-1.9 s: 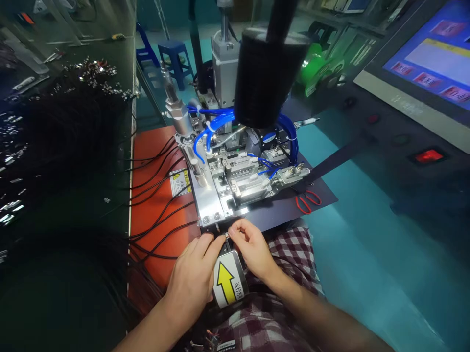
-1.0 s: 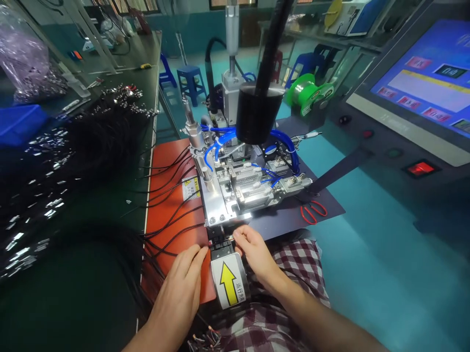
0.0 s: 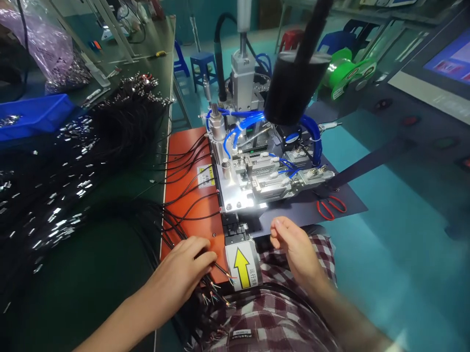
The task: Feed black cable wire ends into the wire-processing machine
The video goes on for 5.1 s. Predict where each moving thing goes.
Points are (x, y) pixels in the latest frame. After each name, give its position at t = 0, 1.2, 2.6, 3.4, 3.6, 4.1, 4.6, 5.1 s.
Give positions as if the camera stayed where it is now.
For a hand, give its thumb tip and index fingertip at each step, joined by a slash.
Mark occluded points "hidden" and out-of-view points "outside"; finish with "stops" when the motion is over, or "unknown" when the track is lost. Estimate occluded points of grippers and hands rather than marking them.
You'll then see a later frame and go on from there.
black cable with stripped wire ends: (219, 268) (254, 237) (252, 238) (252, 240) (253, 240) (255, 249) (248, 243) (250, 239)
left hand: (208, 267)/(219, 269) (256, 241)/(258, 250) (256, 238)/(253, 237) (255, 239)/(253, 242) (255, 239)/(253, 242) (258, 248)/(253, 253) (252, 238)/(247, 243) (253, 237)/(246, 245)
right hand: (274, 219)/(274, 231) (268, 230)/(264, 237) (255, 242)/(256, 250) (259, 237)/(259, 244) (258, 238)/(259, 245) (256, 239)/(260, 247) (248, 245)/(253, 252) (251, 238)/(255, 242)

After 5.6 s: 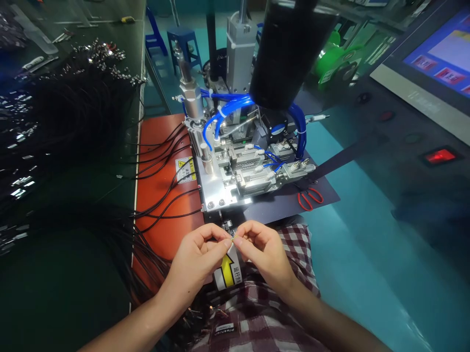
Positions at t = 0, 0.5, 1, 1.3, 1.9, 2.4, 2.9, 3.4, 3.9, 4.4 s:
black cable with stripped wire ends: (233, 240) (235, 241) (234, 241) (234, 243) (233, 241) (232, 241) (233, 240) (231, 236) (226, 224) (227, 224)
left hand: (235, 237)/(230, 245) (235, 239)/(229, 247) (232, 240)/(229, 246) (234, 241)/(230, 247) (236, 240)/(229, 249) (233, 238)/(229, 248) (236, 239)/(230, 249) (227, 237)/(230, 238) (215, 234)/(227, 226) (213, 237)/(227, 224)
right hand: (233, 239)/(237, 242) (239, 230)/(238, 237) (236, 234)/(241, 245) (238, 236)/(241, 248) (235, 239)/(238, 244) (236, 239)/(238, 246) (236, 239)/(237, 246) (234, 230)/(239, 239) (231, 219)/(236, 226) (232, 220)/(237, 227)

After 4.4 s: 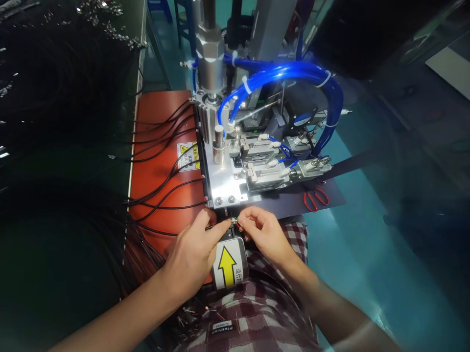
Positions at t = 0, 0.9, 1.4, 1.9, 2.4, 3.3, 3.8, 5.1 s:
black cable with stripped wire ends: (232, 221) (233, 222) (233, 222) (229, 220) (232, 222) (234, 222) (233, 222) (207, 231)
left hand: (216, 234)/(232, 221) (220, 234)/(231, 221) (219, 233)/(232, 222) (218, 232)/(231, 224) (217, 233)/(232, 222) (219, 233)/(230, 225) (216, 235)/(227, 223) (191, 258)/(196, 232)
right hand: (238, 217)/(242, 225) (240, 216)/(242, 224) (240, 213)/(242, 222) (232, 214)/(237, 223) (238, 214)/(239, 222) (240, 218)/(243, 229) (238, 214)/(241, 224) (245, 209)/(240, 223)

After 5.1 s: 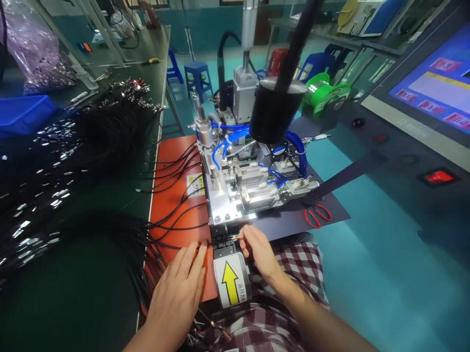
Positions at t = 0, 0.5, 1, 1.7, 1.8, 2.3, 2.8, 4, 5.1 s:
black cable with stripped wire ends: (211, 244) (185, 225) stops
black cable with stripped wire ends: hidden hidden (196, 292) (240, 256) (241, 254) (239, 252) (237, 254) (237, 253) (234, 246)
left hand: (200, 273)/(204, 249) (195, 255)/(204, 240) (188, 279)/(187, 295) (236, 258)/(242, 268) (238, 255)/(244, 269) (238, 256)/(242, 266) (239, 256)/(234, 262) (239, 256)/(230, 260) (236, 245)/(235, 245)
right hand: (244, 226)/(242, 240) (264, 226)/(261, 239) (266, 228)/(263, 243) (243, 256)/(245, 265) (246, 253)/(247, 265) (245, 254)/(244, 260) (258, 235)/(251, 252) (242, 254)/(247, 259) (236, 248)/(240, 259)

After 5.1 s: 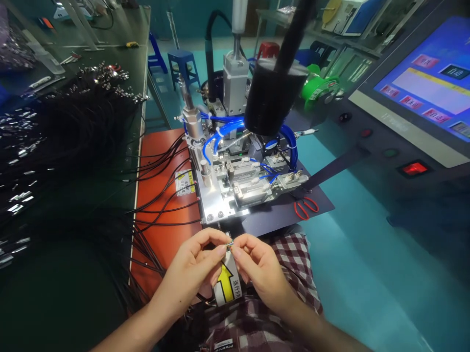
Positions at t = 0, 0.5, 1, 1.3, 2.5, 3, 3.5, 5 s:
left hand: (230, 244)/(229, 244) (224, 240)/(224, 250) (230, 247)/(230, 253) (230, 249)/(230, 255) (231, 251)/(230, 258) (234, 251)/(232, 259) (232, 250)/(231, 258) (234, 254)/(231, 260)

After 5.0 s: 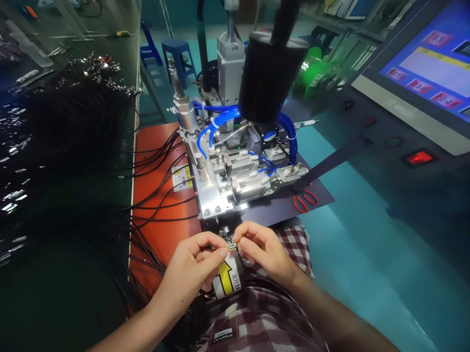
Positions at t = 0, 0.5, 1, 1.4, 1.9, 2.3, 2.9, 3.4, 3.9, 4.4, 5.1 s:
black cable with stripped wire ends: (231, 247) (229, 247) (227, 247) (228, 241) (226, 239) (226, 231) stops
left hand: (231, 248)/(229, 254) (231, 246)/(227, 255) (230, 245)/(225, 253) (228, 246)/(230, 244) (222, 240)/(224, 239) (215, 243)/(227, 233) stops
right hand: (236, 241)/(235, 245) (232, 242)/(234, 249) (230, 244)/(232, 251) (228, 238)/(235, 249) (230, 234)/(235, 243) (228, 226)/(233, 233) stops

